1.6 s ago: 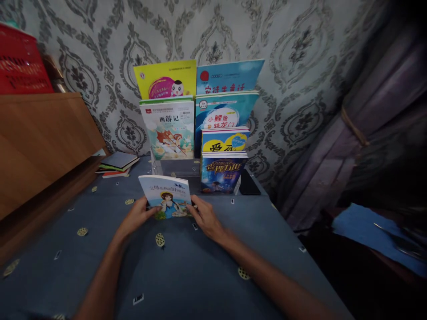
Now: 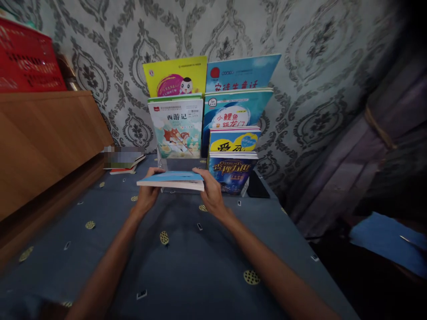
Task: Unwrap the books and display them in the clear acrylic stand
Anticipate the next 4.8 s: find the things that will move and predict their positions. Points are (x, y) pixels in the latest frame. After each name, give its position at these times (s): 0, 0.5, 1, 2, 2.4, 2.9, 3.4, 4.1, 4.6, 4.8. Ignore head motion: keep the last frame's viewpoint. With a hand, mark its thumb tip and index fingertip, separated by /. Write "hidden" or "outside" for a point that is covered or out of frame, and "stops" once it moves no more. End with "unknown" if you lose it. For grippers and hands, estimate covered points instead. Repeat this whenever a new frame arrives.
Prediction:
light blue book with girl in straw hat: (172, 180) (170, 149) (175, 152) (177, 154) (177, 153) (176, 154) (176, 158) stops
left hand: (165, 178)/(163, 173) (158, 155)/(157, 149) (160, 155)/(161, 158) (160, 153)/(160, 156) (159, 149)/(158, 157) (159, 149)/(158, 154) (157, 154)/(159, 156) (157, 158)/(159, 158) (161, 154)/(154, 142) (161, 153)/(157, 150)
right hand: (198, 180)/(190, 170) (191, 156)/(188, 157) (192, 159)/(188, 157) (192, 162)/(194, 145) (192, 162)/(191, 146) (193, 164)/(192, 148) (193, 169)/(193, 152) (194, 173)/(192, 157) (179, 214)/(169, 203) (179, 217)/(169, 210)

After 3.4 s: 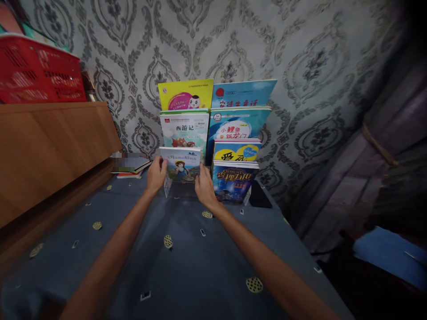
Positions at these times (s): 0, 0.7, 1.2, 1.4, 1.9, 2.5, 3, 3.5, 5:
plain gray-blue notebook: (133, 163) (133, 163) (133, 163) (133, 163) (133, 163) (133, 163) (135, 162) (135, 164) (124, 177)
left hand: (165, 160)/(166, 162) (165, 164)/(166, 164) (169, 160)/(163, 150) (169, 160)/(166, 156) (148, 179)/(149, 174) (142, 171)/(138, 166) (142, 170)/(137, 168) (135, 173)/(135, 171) (126, 188)/(127, 185)
right hand: (198, 176)/(198, 160) (199, 180)/(198, 164) (184, 219)/(174, 208) (183, 222)/(173, 215) (180, 225)/(173, 223) (164, 228)/(160, 223) (163, 229)/(160, 224) (162, 230)/(161, 224) (162, 226)/(161, 225)

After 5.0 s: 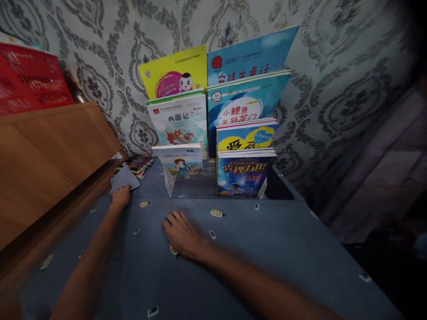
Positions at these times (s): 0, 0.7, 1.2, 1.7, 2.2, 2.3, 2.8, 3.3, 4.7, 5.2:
plain gray-blue notebook: (125, 180) (124, 190) (130, 198) (140, 209) (142, 210) (143, 212) (157, 234) (192, 244) (231, 260) (240, 266)
left hand: (128, 191)/(130, 187) (129, 198)/(131, 196) (136, 204)/(138, 204) (142, 215)/(144, 209) (138, 199)/(133, 194) (138, 200)/(134, 196) (153, 218)/(145, 213) (181, 236)/(168, 236) (221, 222)/(223, 212) (212, 220)/(222, 213)
right hand: (167, 231)/(165, 229) (171, 240)/(169, 236) (206, 241)/(197, 237) (237, 235)/(227, 229) (251, 223)/(241, 216) (251, 223)/(241, 216) (253, 222)/(242, 216) (253, 222)/(242, 216) (251, 230)/(245, 226) (254, 223)/(243, 224)

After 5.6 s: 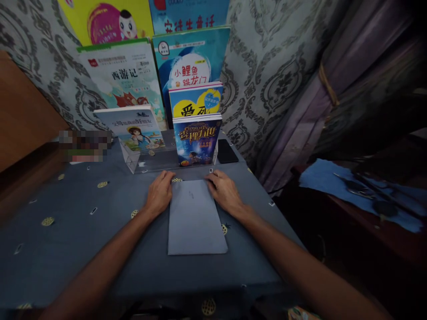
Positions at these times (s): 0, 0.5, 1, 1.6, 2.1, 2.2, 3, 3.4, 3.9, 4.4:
plain gray-blue notebook: (195, 216) (195, 217) (195, 216) (197, 210) stops
left hand: (167, 182)/(177, 177) (172, 183)/(176, 181) (171, 184)/(173, 181) (169, 182)/(175, 182) (174, 189)/(177, 188) (174, 190)/(177, 186) (174, 188)/(174, 190) (190, 187)/(193, 181) (209, 215)/(220, 212) (210, 233)/(227, 240)
right hand: (209, 182)/(203, 181) (209, 184)/(204, 182) (209, 186)/(208, 188) (210, 181)/(210, 183) (188, 191)/(173, 178) (185, 193)/(171, 179) (211, 182)/(202, 174) stops

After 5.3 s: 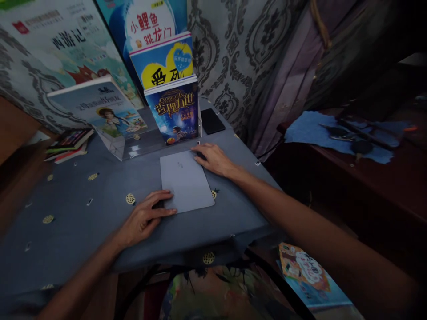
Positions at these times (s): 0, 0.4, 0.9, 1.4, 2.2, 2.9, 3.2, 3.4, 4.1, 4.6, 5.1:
plain gray-blue notebook: (185, 181) (185, 181) (185, 181) (185, 181) (185, 181) (185, 181) (185, 181) (185, 181) (171, 149) (181, 170) (185, 172)
left hand: (159, 211)/(178, 210) (156, 210)/(172, 207) (171, 215)/(179, 200) (174, 208)/(180, 194) (171, 170)/(172, 162) (165, 174)/(172, 166) (162, 180)/(174, 177) (163, 180)/(176, 175) (157, 161)/(156, 167) (168, 165)/(161, 157) (166, 166)/(165, 159)
right hand: (195, 158)/(189, 150) (195, 158)/(188, 151) (194, 158)/(188, 151) (195, 157)/(188, 151) (195, 158)/(189, 152) (180, 178)/(172, 169) (180, 177)/(173, 168) (180, 177)/(173, 168) (206, 124)/(185, 149) (190, 161)/(189, 149) (194, 164)/(191, 153)

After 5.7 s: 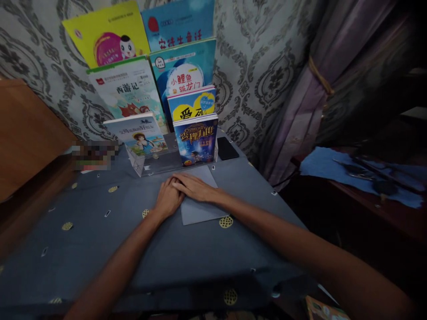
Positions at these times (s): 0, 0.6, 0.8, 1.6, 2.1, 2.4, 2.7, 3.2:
left hand: (183, 187)/(183, 178) (184, 187)/(183, 179) (184, 186)/(184, 178) (209, 199)/(223, 201) (210, 205)/(226, 211) (193, 187)/(201, 182) stops
right hand: (172, 184)/(169, 178) (204, 172)/(196, 167) (206, 169)/(197, 165) (208, 173)/(197, 166) (208, 174)/(197, 168) (206, 174)/(199, 172) (186, 207)/(187, 211) (178, 228)/(187, 235)

